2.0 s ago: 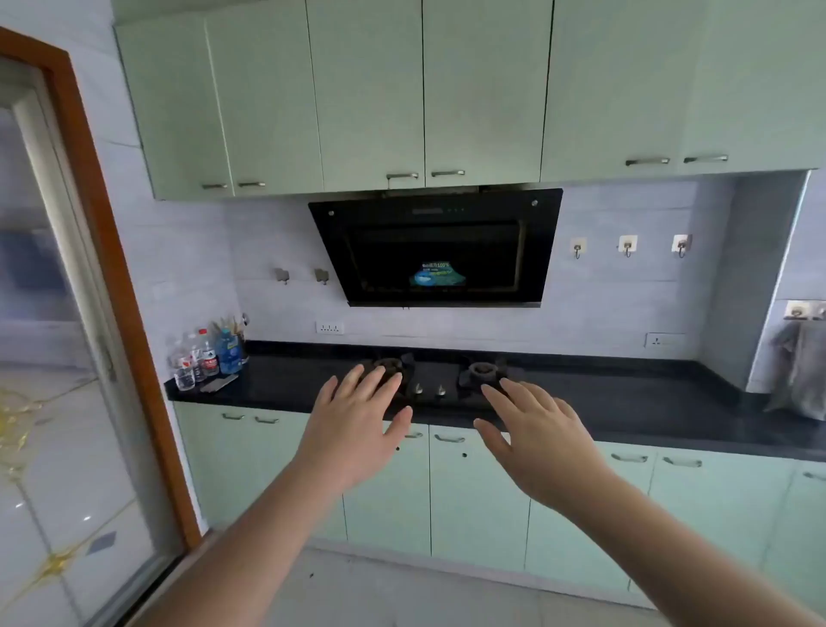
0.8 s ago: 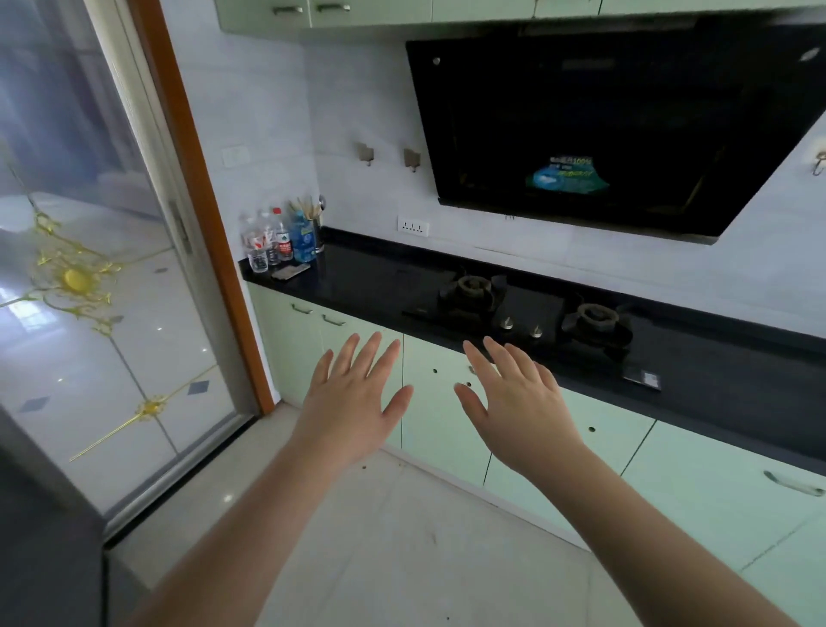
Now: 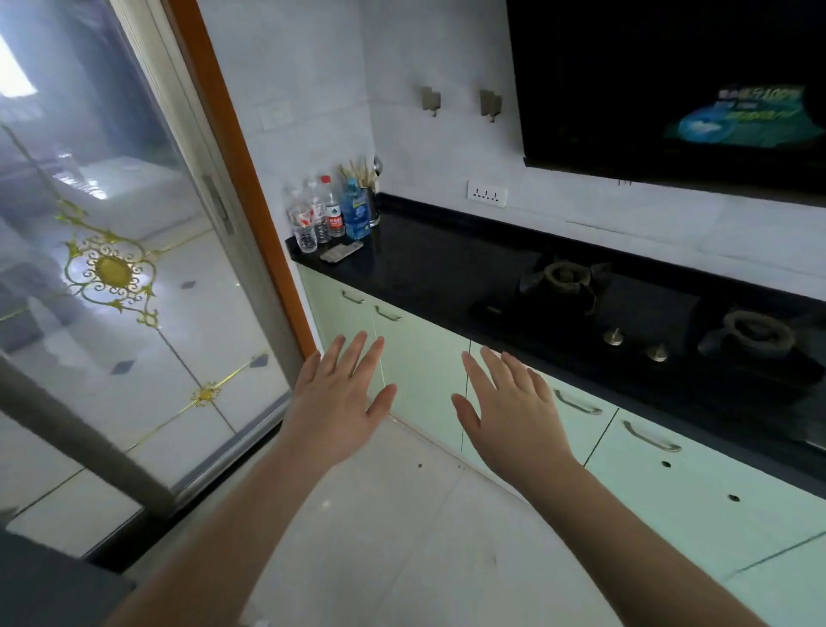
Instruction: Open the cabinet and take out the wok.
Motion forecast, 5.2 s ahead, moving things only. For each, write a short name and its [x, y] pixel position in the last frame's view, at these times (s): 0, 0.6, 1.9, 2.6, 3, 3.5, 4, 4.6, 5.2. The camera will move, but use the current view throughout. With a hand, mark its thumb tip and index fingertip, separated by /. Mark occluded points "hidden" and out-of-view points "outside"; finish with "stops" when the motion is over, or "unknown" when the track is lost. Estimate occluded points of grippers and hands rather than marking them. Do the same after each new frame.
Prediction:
pale green cabinet door: [342, 326] [342, 326] [342, 326] [342, 326] [350, 337] [329, 328] [315, 336] [311, 337] [299, 339]
pale green cabinet door: [423, 370] [423, 370] [423, 370] [423, 370] [423, 364] [418, 377] [418, 391] [445, 426] [441, 421]
left hand: [393, 381]/[382, 331] [332, 327]/[322, 296] [342, 290]/[346, 281] [348, 308]/[359, 298] [348, 311]/[355, 306] [327, 301]/[309, 322] [302, 324]/[296, 331] [282, 327]/[279, 311] [234, 319]/[241, 311]
right hand: [456, 392]/[467, 349] [361, 328]/[372, 301] [350, 294]/[364, 285] [362, 312]/[381, 308] [361, 314]/[379, 314] [350, 336]/[362, 338] [347, 367]/[373, 349] [379, 416]/[401, 414] [296, 341]/[311, 339]

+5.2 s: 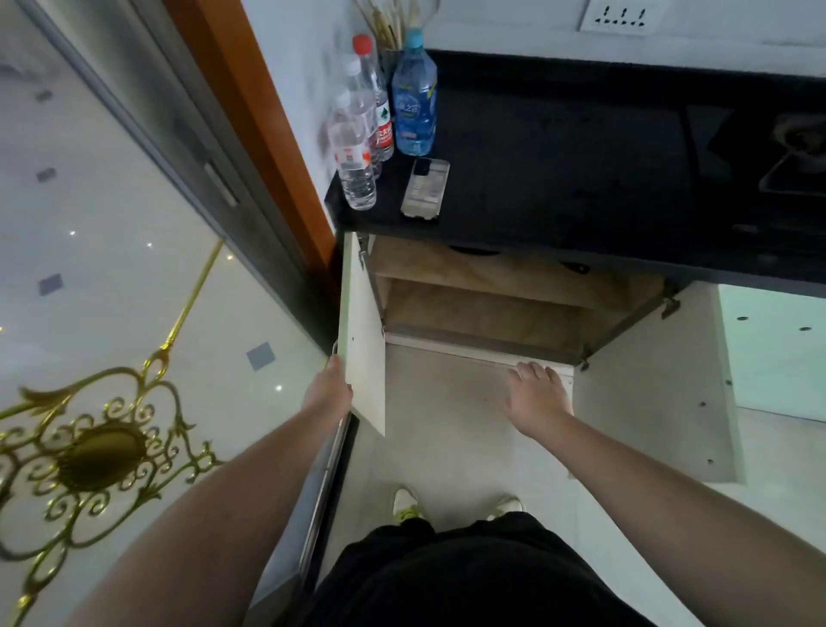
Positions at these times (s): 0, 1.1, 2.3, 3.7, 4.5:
pale green cabinet door: [363, 334] [364, 314] stops
black wok with long handle: hidden hidden hidden [481, 243] [498, 264]
left hand: [345, 386]/[338, 363] [371, 339]/[372, 320] [529, 297]/[528, 278] [513, 265]/[525, 277] [514, 305]/[517, 307]
right hand: [506, 391]/[509, 371] [496, 355]/[509, 326] [546, 305]/[567, 286] [538, 279]/[552, 278] [488, 335]/[482, 332]

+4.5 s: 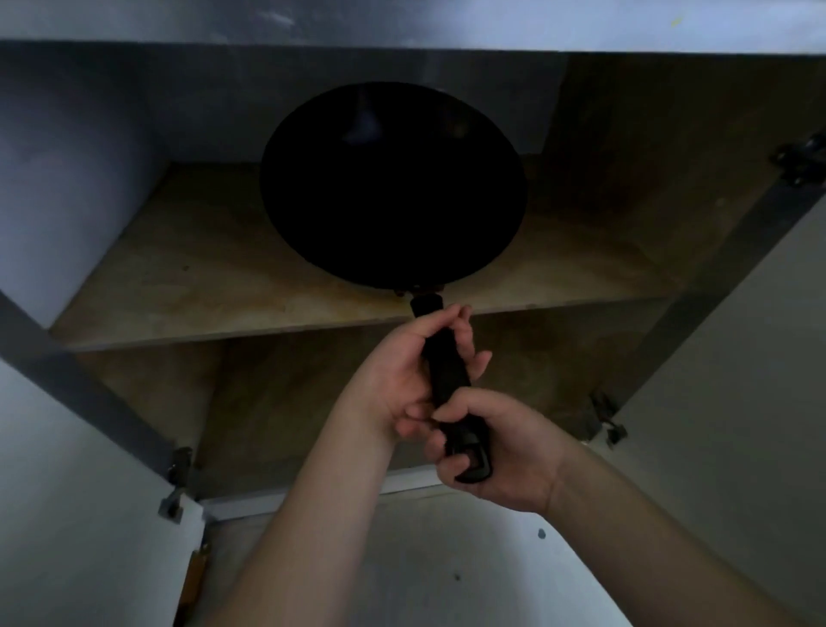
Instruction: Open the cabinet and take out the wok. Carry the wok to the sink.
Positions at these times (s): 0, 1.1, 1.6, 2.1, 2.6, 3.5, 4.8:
black wok with long handle: [394, 190] [417, 187] [435, 95] hidden hidden hidden hidden
left hand: [469, 311]/[479, 315] [509, 373]/[484, 368] unknown
right hand: [429, 417]/[409, 413] [459, 494]/[521, 522] unknown

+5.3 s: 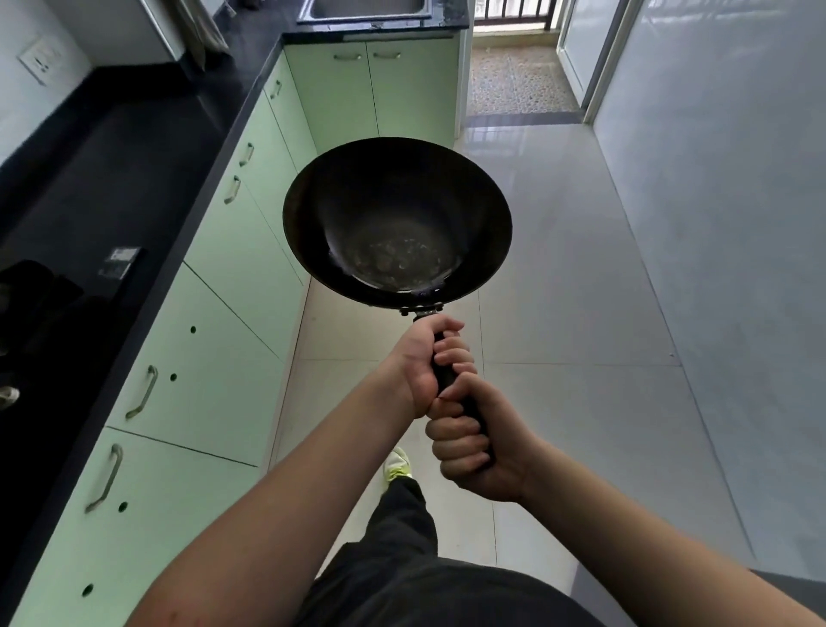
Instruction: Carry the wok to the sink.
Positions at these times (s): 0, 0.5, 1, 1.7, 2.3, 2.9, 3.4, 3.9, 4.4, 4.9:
black wok with long handle: [398, 224] [323, 97] [354, 38] outside outside outside outside outside outside outside
left hand: [467, 327]/[444, 339] [392, 183]/[365, 184] [398, 114]/[381, 105] [390, 44]/[376, 34] [358, 6]/outside outside outside outside [382, 1]/outside [382, 6]/outside
right hand: [440, 401]/[465, 410] [351, 193]/[378, 206] [373, 105]/[393, 116] [374, 44]/[386, 37] [339, 1]/outside outside outside outside outside outside

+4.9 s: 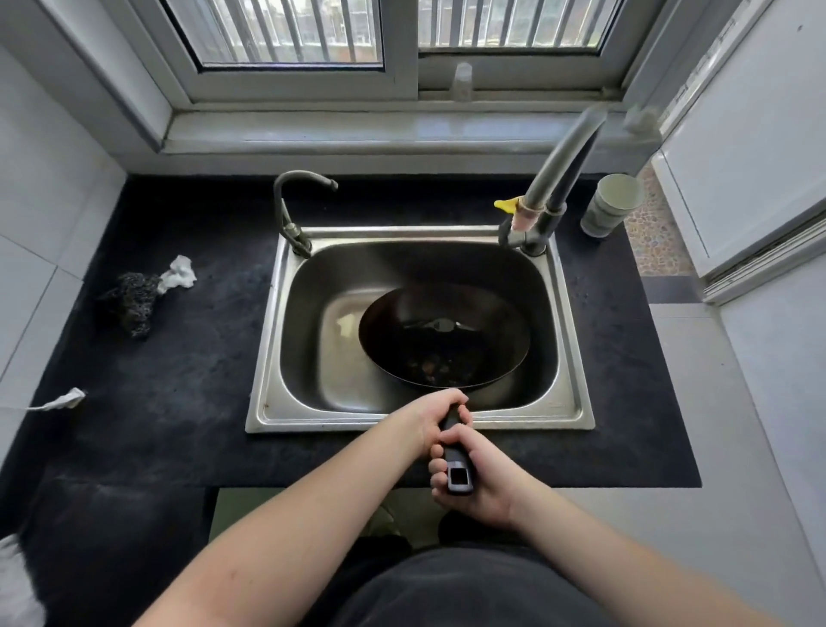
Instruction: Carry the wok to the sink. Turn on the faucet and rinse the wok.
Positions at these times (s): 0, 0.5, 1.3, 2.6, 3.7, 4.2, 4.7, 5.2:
black wok with long handle: [444, 335] [430, 345] [456, 342] [466, 341] [470, 346] [447, 367] [427, 380] [428, 357]
left hand: [469, 401]/[463, 412] [427, 400]/[450, 435] [460, 410]/[463, 440] [457, 412]/[460, 440] [454, 433]/[463, 445] [444, 440]/[444, 458] [446, 449]/[441, 464] [434, 483]/[430, 479]
right hand: [434, 439]/[436, 454] [435, 439]/[436, 484] [555, 284]/[536, 276] [526, 251]/[493, 212] [493, 444]/[480, 457] [458, 447]/[445, 454] [414, 415]/[408, 455] [399, 429]/[398, 445]

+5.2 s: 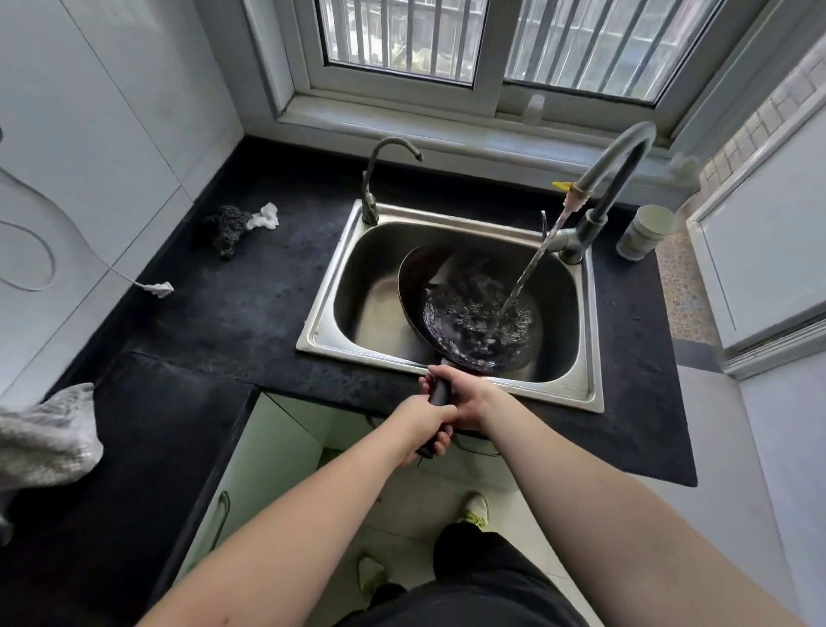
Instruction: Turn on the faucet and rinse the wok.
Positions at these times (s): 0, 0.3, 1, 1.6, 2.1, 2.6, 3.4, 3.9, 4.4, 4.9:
black wok with long handle: [469, 309] [473, 300] [458, 306] [473, 304] [466, 285] [454, 267] [469, 283] [476, 302] [479, 319] [490, 315]
left hand: [453, 416]/[451, 411] [443, 436]/[438, 430] [446, 420]/[445, 422] [452, 422]/[450, 420] [440, 429]/[438, 441] [438, 418]/[435, 430] [442, 409]/[443, 420] [454, 375]/[464, 349] [462, 364]/[453, 364] [465, 399]/[446, 400]
right hand: [428, 371]/[427, 381] [420, 381]/[421, 386] [420, 371]/[417, 379] [427, 370]/[443, 373] [420, 371]/[440, 376] [414, 363]/[437, 371] [419, 347]/[446, 356] [425, 326]/[447, 337] [424, 340]/[410, 357] [442, 360]/[443, 370]

